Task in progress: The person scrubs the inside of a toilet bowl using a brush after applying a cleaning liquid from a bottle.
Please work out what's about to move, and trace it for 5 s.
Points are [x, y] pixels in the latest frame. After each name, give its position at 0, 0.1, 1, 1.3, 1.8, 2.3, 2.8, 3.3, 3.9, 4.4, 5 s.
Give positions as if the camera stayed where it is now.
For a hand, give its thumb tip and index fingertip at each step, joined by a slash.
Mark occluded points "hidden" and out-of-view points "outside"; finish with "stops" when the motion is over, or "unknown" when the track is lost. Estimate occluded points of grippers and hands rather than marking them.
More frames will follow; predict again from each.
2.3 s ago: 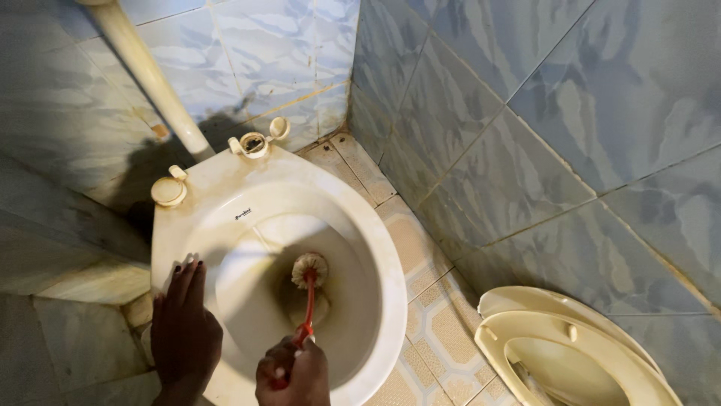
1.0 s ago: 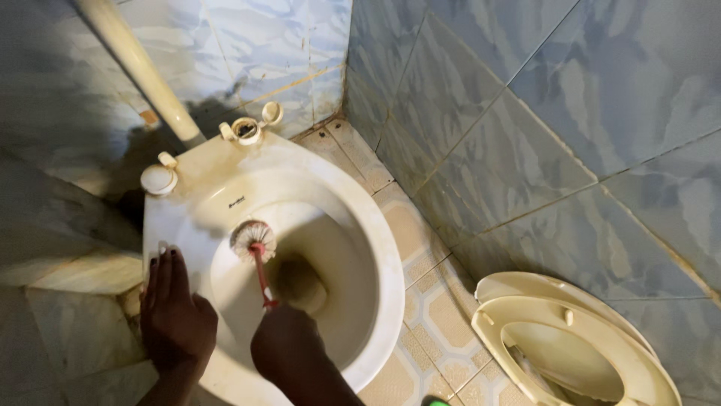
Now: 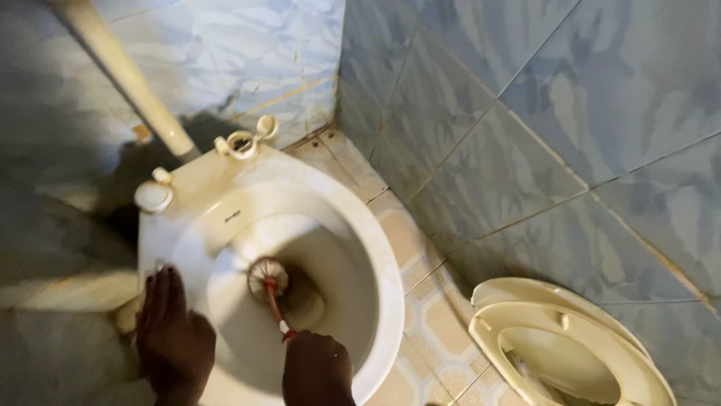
red toilet brush with white bristles: [279, 317] [273, 321] [277, 319] [323, 389] [334, 357] [344, 353] [338, 353] [323, 362] [300, 319] [288, 311] [282, 314]
left hand: [192, 312]/[171, 267] [200, 310]/[177, 266] [204, 313]/[190, 272] [199, 310]/[188, 268] stops
right hand: [295, 352]/[305, 359] [286, 358]/[297, 363] [299, 375]/[303, 376] outside [377, 361]/[380, 356] [388, 349]/[394, 346] [380, 350]/[393, 339] [369, 385]/[368, 372] [307, 334]/[308, 359] [293, 328]/[302, 346] [293, 343]/[301, 361]

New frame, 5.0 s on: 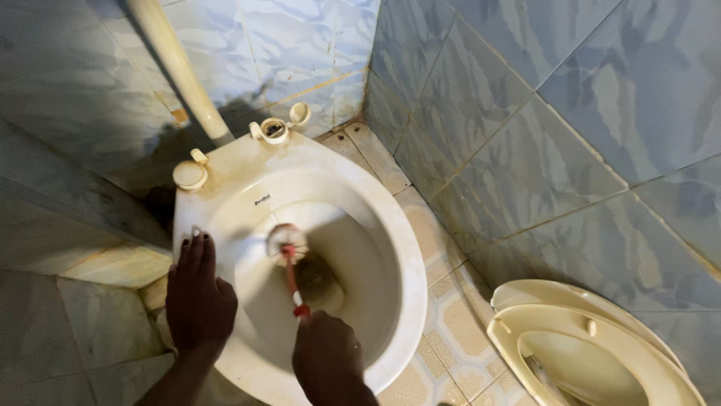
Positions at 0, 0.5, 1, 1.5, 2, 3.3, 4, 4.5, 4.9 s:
red toilet brush with white bristles: [294, 289] [312, 283] [345, 316] [307, 300] [305, 281] [340, 274] [356, 275] [356, 284] [346, 308]
left hand: [214, 279]/[205, 236] [212, 279]/[200, 234] [209, 277]/[199, 233] [217, 290]/[204, 247] [229, 289]/[217, 247] [228, 285]/[218, 243] [223, 288]/[213, 246] [222, 289]/[211, 243] [220, 288]/[208, 243]
right hand: [305, 317]/[312, 335] [321, 309]/[323, 333] [362, 354]/[344, 343] [328, 327]/[349, 337] [319, 292]/[319, 281] [317, 245]/[329, 257] [333, 217]/[341, 243] [368, 230]/[363, 255] [410, 269]/[394, 296]

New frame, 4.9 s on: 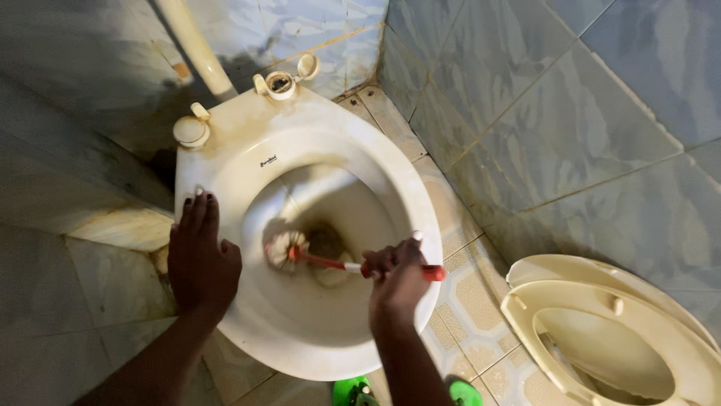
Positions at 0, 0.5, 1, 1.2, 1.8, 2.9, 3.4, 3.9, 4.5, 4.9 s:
red toilet brush with white bristles: [349, 267] [341, 265] [354, 272] [334, 262] [337, 261] [372, 267] [386, 271] [414, 252] [404, 263] [386, 256]
right hand: [417, 231]/[399, 257] [390, 228]/[377, 263] [394, 217]/[382, 255] [373, 221]/[361, 257] [393, 219]/[381, 252] [397, 211]/[400, 230] [434, 204]/[412, 231] [443, 163]/[457, 195] [444, 177]/[447, 213] [427, 180]/[433, 206]

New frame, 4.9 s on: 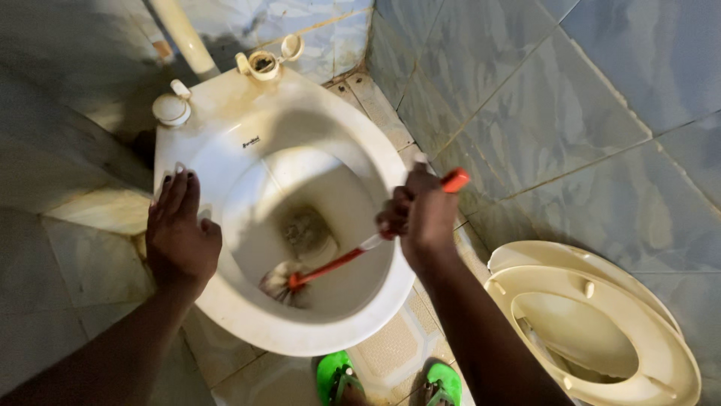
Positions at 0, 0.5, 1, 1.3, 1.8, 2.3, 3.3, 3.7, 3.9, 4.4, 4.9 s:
red toilet brush with white bristles: [365, 246] [352, 246] [360, 254] [357, 256] [364, 249] [308, 254] [308, 249] [340, 283] [334, 293] [337, 309] [265, 222]
right hand: [409, 171]/[414, 197] [381, 157]/[380, 182] [402, 188]/[395, 223] [398, 202]/[387, 227] [414, 174]/[413, 208] [387, 251]/[372, 272] [312, 267]/[308, 266] [350, 290]/[356, 282] [353, 312]/[351, 294] [383, 355]/[367, 331] [252, 280]/[256, 287]

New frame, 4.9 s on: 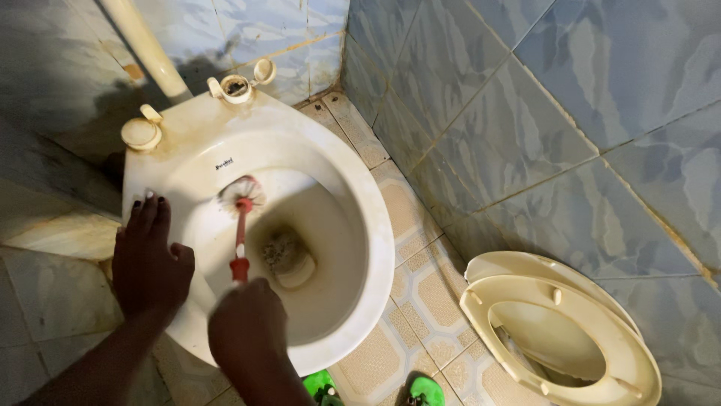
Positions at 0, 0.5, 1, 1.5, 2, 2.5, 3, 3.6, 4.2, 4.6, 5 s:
red toilet brush with white bristles: [241, 246] [260, 252] [262, 268] [250, 258] [234, 276] [245, 285] [249, 273] [263, 288] [252, 303] [270, 307] [278, 311]
left hand: [174, 245]/[159, 200] [174, 245]/[161, 197] [168, 246]/[153, 196] [167, 245]/[151, 195] [170, 242]/[154, 194] [166, 246]/[149, 197] [165, 242]/[149, 193] [166, 240]/[150, 191] [158, 244]/[146, 193] [160, 244]/[147, 195] [163, 245]/[152, 199]
right hand: [229, 304]/[235, 312] [255, 277]/[254, 297] [251, 303]/[258, 312] [249, 300]/[256, 314] [244, 310]/[260, 316] [254, 324]/[273, 325] [253, 319]/[272, 326] [271, 322]/[293, 332] [281, 342]/[304, 345] [296, 344]/[313, 343] [317, 343]/[327, 342]

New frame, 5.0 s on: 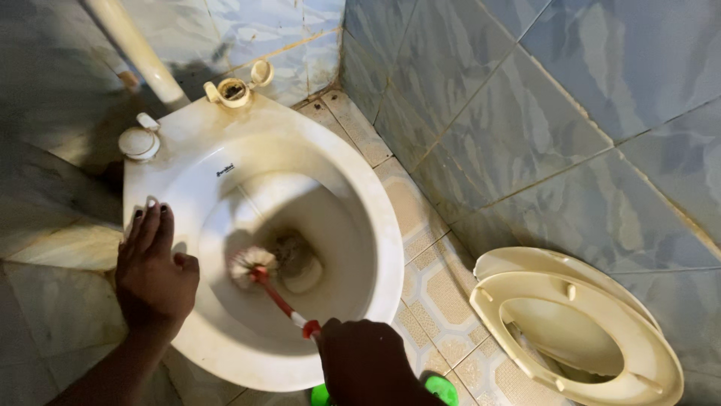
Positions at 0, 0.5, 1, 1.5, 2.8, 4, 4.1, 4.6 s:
red toilet brush with white bristles: [293, 315] [302, 302] [260, 277] [325, 288] [319, 267] [253, 268] [249, 262] [217, 301]
left hand: [175, 252]/[163, 205] [173, 252]/[163, 205] [177, 252]/[162, 204] [169, 252]/[153, 204] [169, 247]/[155, 199] [166, 252]/[149, 203] stops
right hand: [333, 346]/[344, 346] [322, 326]/[335, 337] [272, 311]/[286, 337] [332, 302]/[334, 305] [335, 294]/[320, 313] [263, 307]/[280, 315] [258, 300]/[269, 315] [234, 313]/[249, 328]

